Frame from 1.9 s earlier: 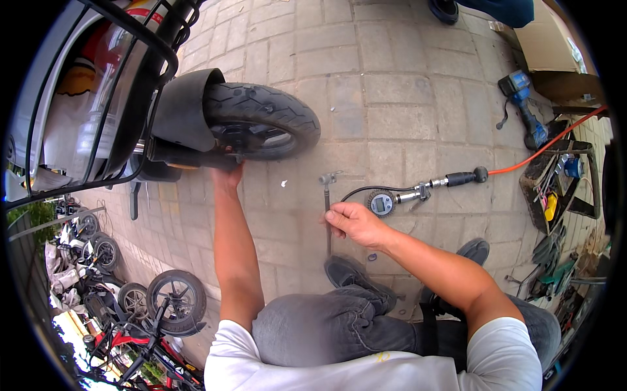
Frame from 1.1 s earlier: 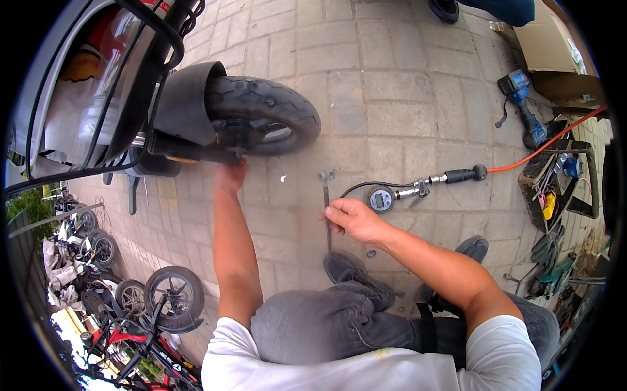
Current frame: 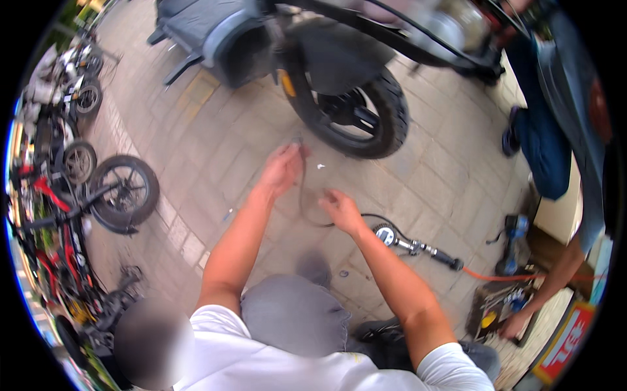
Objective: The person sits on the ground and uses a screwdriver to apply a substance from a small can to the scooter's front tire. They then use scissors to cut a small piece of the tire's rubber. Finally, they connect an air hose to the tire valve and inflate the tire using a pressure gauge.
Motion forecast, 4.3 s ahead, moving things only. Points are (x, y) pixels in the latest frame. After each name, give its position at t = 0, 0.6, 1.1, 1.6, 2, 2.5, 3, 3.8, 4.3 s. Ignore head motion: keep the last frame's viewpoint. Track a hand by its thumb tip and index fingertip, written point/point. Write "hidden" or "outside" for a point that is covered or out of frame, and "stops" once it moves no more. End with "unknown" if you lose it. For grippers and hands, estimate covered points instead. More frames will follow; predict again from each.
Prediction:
left hand: (298, 144)/(306, 143) (306, 110)/(314, 101) (316, 104)/(322, 100) (301, 99)/(306, 98) (296, 95)/(301, 95) (289, 87)/(295, 86) (284, 87)/(296, 92) (288, 84)/(293, 85) (288, 83)/(293, 83)
right hand: (322, 201)/(327, 193) (375, 191)/(375, 189) (366, 190)/(367, 189) (376, 196)/(375, 194) (396, 210)/(393, 209) (394, 209)/(391, 207) (406, 247)/(412, 232) (401, 253)/(407, 239) (402, 252)/(407, 240)

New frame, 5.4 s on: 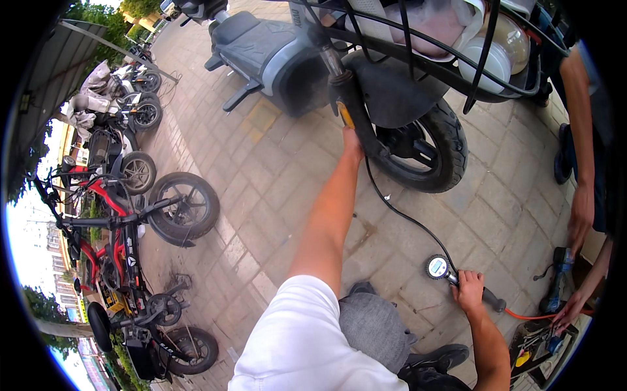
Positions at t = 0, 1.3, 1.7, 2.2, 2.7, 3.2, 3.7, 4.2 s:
digital tire inflator gauge with black hose: (438, 267) (429, 264) (433, 265) (434, 265) (425, 265) (434, 265) stops
left hand: (357, 118)/(362, 119) (334, 118)/(340, 114) (340, 108)/(345, 108) stops

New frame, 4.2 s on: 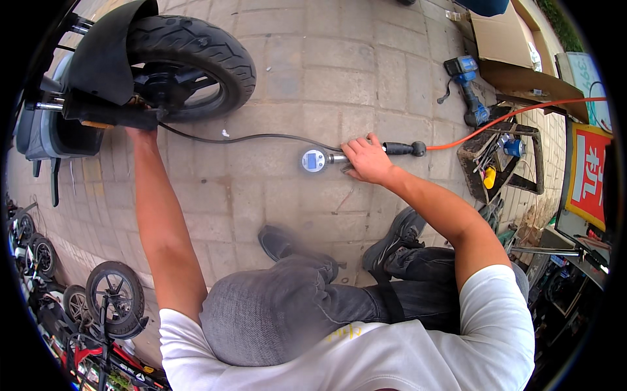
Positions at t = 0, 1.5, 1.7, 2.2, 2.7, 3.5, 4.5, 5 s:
digital tire inflator gauge with black hose: (313, 160) (305, 131) (305, 131) (304, 131) (303, 131) (411, 68) (383, 119) (370, 131)
orange air hose with black coupler: (405, 149) (387, 168) (387, 168) (387, 168) (385, 165) (461, 146) (453, 172) (456, 167)
left hand: (127, 104)/(132, 99) (129, 100)/(132, 95) (130, 100)/(133, 95) (130, 103)/(136, 95) (136, 112)/(144, 106) (202, 181)/(199, 179) (155, 97)/(160, 92) (152, 104)/(157, 98)
right hand: (352, 170)/(345, 146) (333, 152)/(339, 147) (333, 152)/(339, 147) (333, 152)/(338, 146) (332, 150)/(338, 145) (427, 101)/(431, 104) (402, 144)/(402, 133) (394, 153)/(400, 144)

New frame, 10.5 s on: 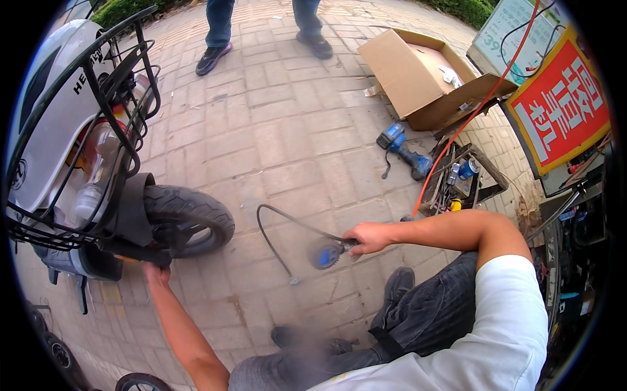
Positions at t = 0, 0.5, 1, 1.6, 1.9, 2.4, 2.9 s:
digital tire inflator gauge with black hose: (325, 254) (323, 253) (293, 267) (283, 279) (285, 279) (265, 276) (419, 215)
orange air hose with black coupler: (408, 218) (406, 217) (389, 249) (391, 213) (396, 212) (402, 195) (376, 211)
left hand: (150, 244)/(152, 239) (147, 259)/(153, 258) (277, 257)/(288, 253) (268, 274)/(278, 273) (265, 273)/(278, 270) (251, 271)/(257, 263) (311, 267)/(312, 250)
right hand: (353, 255)/(351, 245) (350, 255)/(347, 245) (333, 266)/(336, 259) (348, 247)/(337, 237) (350, 248)/(344, 238) (349, 217)/(348, 196) (458, 219)/(456, 210)

